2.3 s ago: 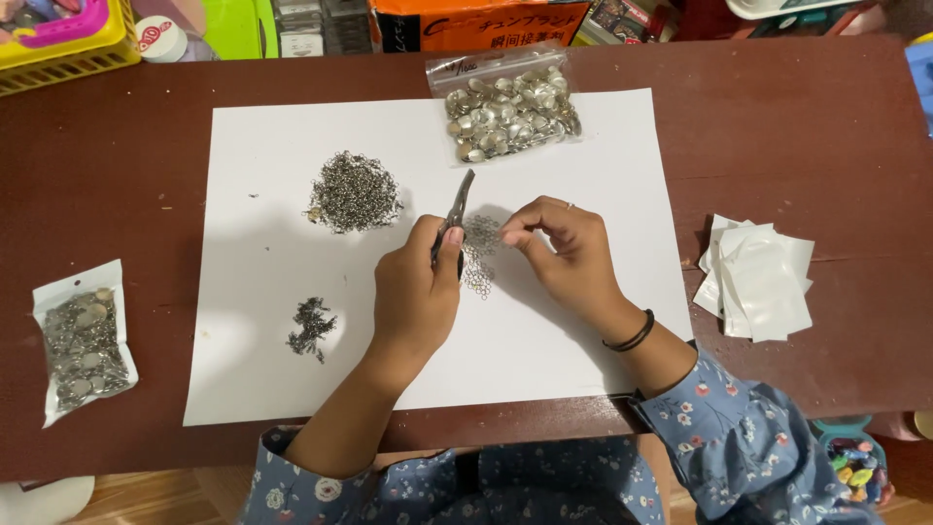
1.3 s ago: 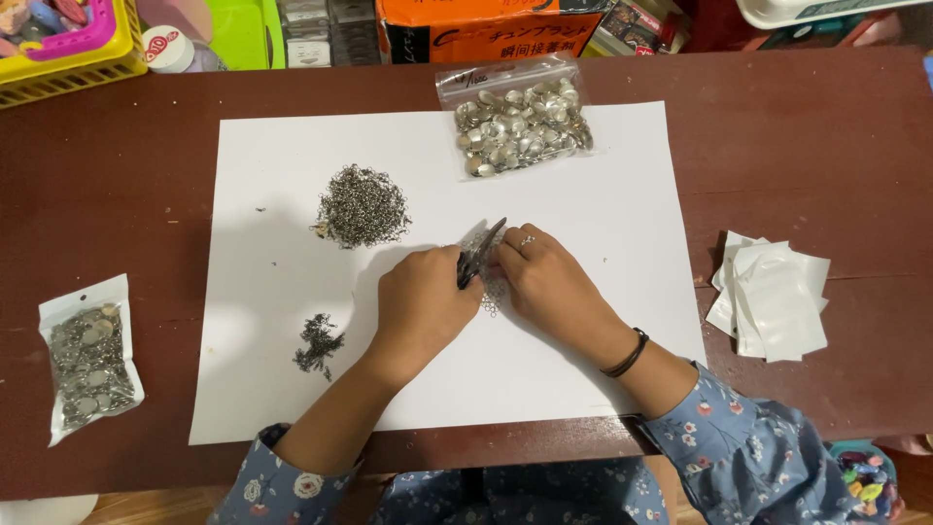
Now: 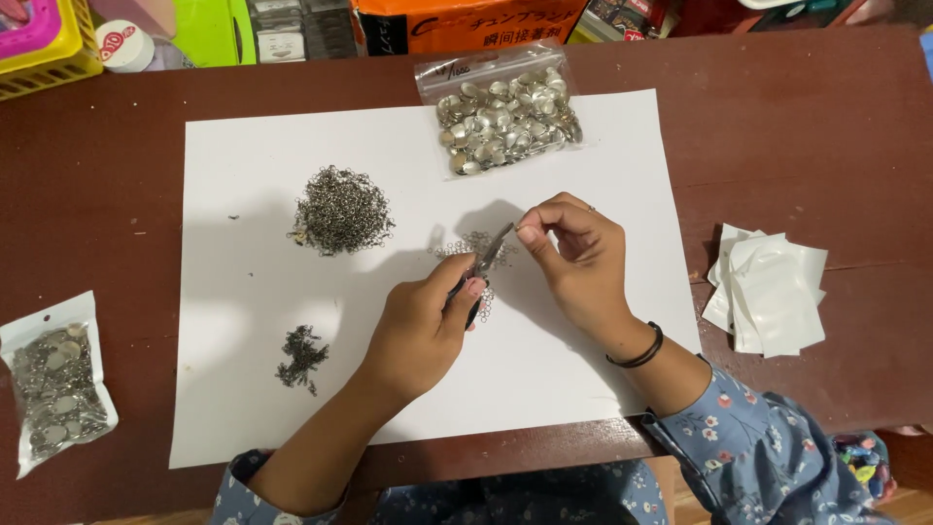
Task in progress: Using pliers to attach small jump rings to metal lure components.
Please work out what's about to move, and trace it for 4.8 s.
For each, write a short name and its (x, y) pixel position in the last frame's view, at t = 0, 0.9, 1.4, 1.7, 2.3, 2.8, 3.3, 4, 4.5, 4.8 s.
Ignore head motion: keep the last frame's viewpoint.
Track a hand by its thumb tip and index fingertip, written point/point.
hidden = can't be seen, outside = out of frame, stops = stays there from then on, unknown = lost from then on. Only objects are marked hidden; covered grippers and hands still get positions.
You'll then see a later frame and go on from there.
left hand: (471, 281)/(482, 264) (480, 281)/(492, 286) (481, 282)/(491, 287) (484, 285)/(492, 298) stops
right hand: (517, 230)/(517, 235) (510, 238)/(512, 234) (514, 238)/(516, 234) (512, 239)/(514, 235) (516, 239)/(518, 231) (516, 243)/(516, 236) (516, 244)/(516, 235) (519, 233)/(518, 230) (524, 241)/(531, 225) (527, 234)/(536, 213)

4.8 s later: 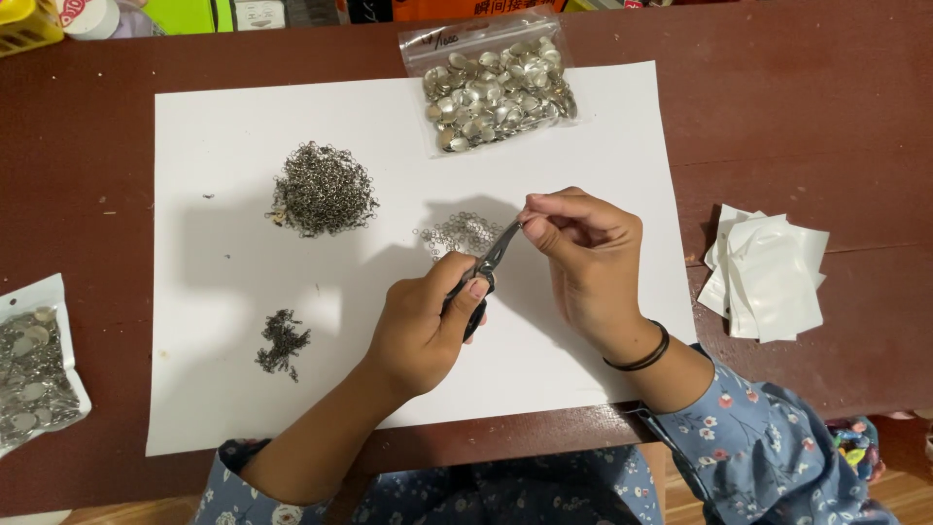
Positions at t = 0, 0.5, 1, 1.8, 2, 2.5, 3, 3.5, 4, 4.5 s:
black-handled needle-nose pliers: (484, 268) (487, 278) (479, 268) (481, 273) (481, 272) (475, 264) (466, 274) (350, 243) (248, 251) (245, 295)
left hand: (477, 280)/(487, 290) (478, 284)/(489, 307) (451, 279)/(465, 262) (469, 278)/(469, 299) (472, 276)/(472, 298) (461, 269)/(461, 288) (489, 282)/(471, 274) (361, 260)/(336, 266) (260, 277)/(255, 280) (249, 326)/(250, 319)
right hand: (524, 220)/(534, 198) (528, 225)/(531, 185) (524, 225)/(532, 169) (527, 226)/(538, 153) (528, 226)/(541, 153) (527, 229)/(541, 159) (485, 265)/(488, 189) (367, 241)/(355, 166) (296, 246)/(279, 229) (283, 325)/(273, 317)

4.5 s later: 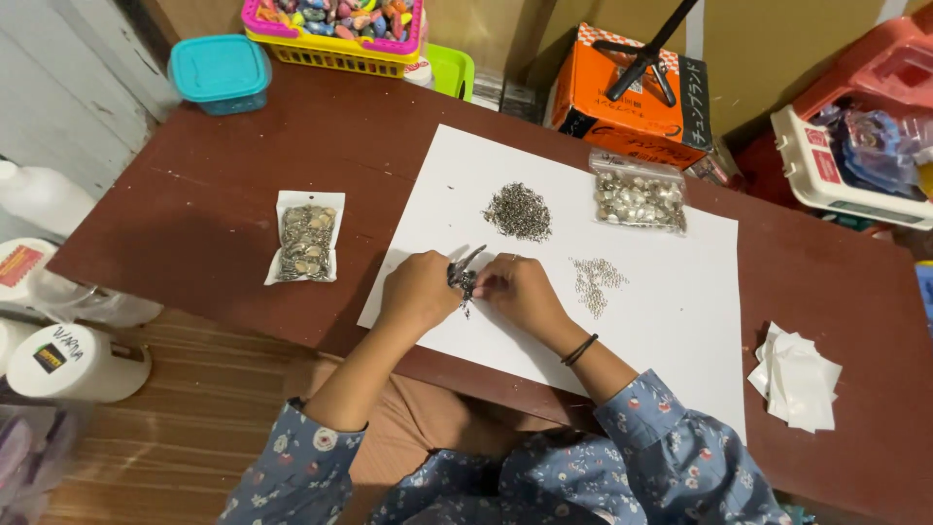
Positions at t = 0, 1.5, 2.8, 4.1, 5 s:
black-handled needle-nose pliers: (459, 268) (583, 293) (618, 276) (613, 271) (612, 269)
left hand: (454, 289)/(449, 287) (580, 319)/(567, 307) (618, 289)/(594, 286) (619, 281)/(604, 288) (619, 280)/(604, 287)
right hand: (478, 297)/(476, 289) (639, 318)/(630, 310) (647, 286)/(642, 288) (645, 291)/(637, 290) (637, 302)/(632, 298)

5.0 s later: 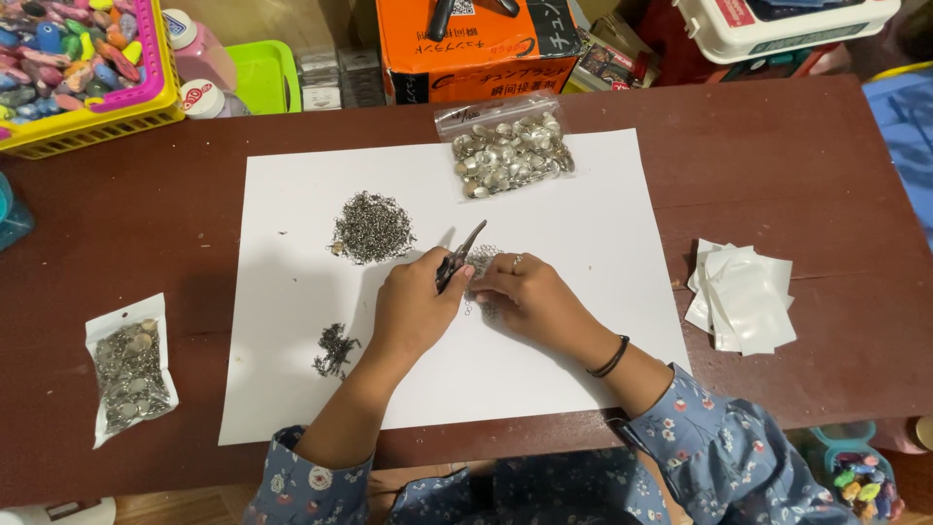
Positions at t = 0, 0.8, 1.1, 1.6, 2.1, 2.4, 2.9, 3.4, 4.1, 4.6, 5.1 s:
black-handled needle-nose pliers: (455, 261) (456, 261) (456, 261) (455, 263) (455, 261) (465, 263) (483, 270) (495, 275) stops
left hand: (464, 271)/(455, 284) (464, 271)/(455, 284) (463, 270)/(456, 284) (465, 272)/(455, 286) (464, 267)/(460, 281) (469, 268)/(473, 274) (484, 278)/(492, 283) (494, 286)/(499, 275) (492, 288)/(500, 280) (492, 287)/(498, 290) (492, 286)/(496, 290)
right hand: (485, 295)/(477, 293) (510, 292)/(501, 289) (505, 294)/(500, 293) (490, 285)/(487, 285) (497, 275)/(491, 275) (498, 268)/(498, 268) (521, 240)/(519, 240) (530, 240)/(529, 239) (521, 249)/(523, 243) stops

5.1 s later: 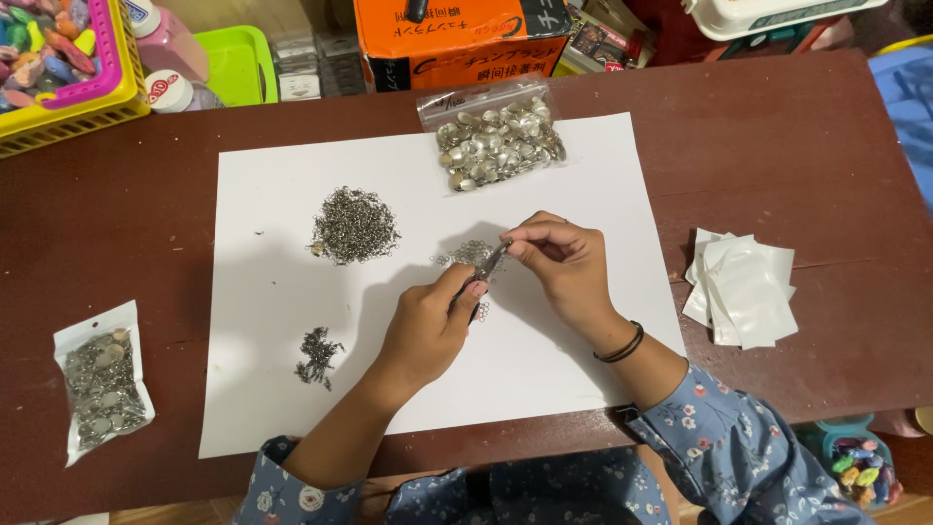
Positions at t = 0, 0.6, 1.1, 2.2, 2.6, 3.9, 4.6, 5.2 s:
black-handled needle-nose pliers: (480, 276) (484, 274) (485, 276) (481, 276) (476, 274) (481, 278) (478, 279) (478, 296)
left hand: (480, 284)/(485, 286) (484, 284)/(489, 285) (482, 284)/(488, 300) (480, 283)/(485, 304) (474, 280)/(482, 302) (479, 285)/(486, 307) stops
right hand: (506, 247)/(505, 240) (507, 243)/(507, 237) (508, 245)/(508, 236) (511, 244)/(538, 181) (511, 243)/(551, 169) (511, 237)/(550, 168) (508, 243)/(563, 160) (513, 243)/(568, 161)

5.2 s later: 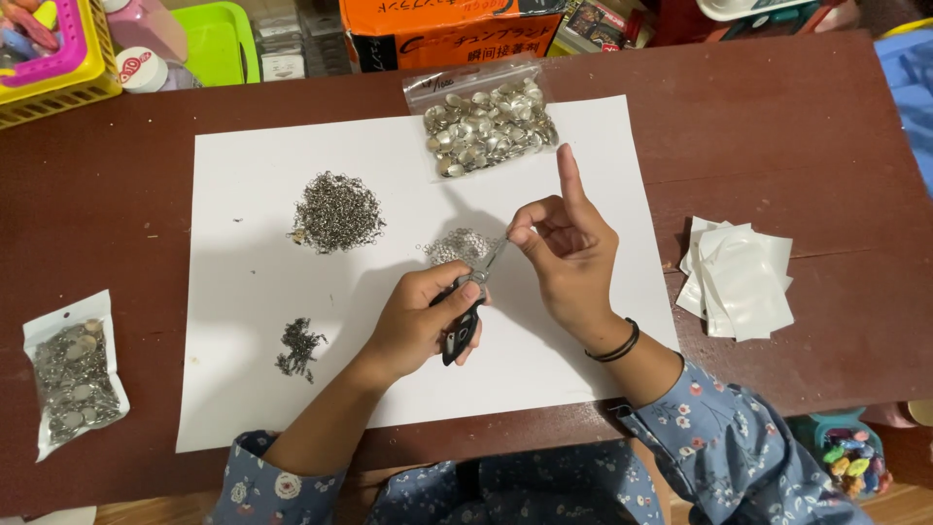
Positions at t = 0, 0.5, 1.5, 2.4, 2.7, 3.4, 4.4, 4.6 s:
black-handled needle-nose pliers: (472, 286) (475, 270) (476, 269) (457, 263) (457, 267) (441, 256) stops
left hand: (473, 282)/(481, 304) (473, 275)/(480, 276) (474, 279)/(476, 294) (464, 270)/(463, 268) (472, 272)/(458, 255) (450, 265)/(438, 278) (453, 271)/(440, 289) (448, 270)/(436, 288)
right hand: (509, 230)/(568, 145) (510, 227)/(555, 144) (511, 227)/(554, 145) (500, 234)/(543, 145) (477, 262)/(508, 166) (487, 277)/(481, 261) (467, 267)/(460, 261) (462, 262)/(458, 261)

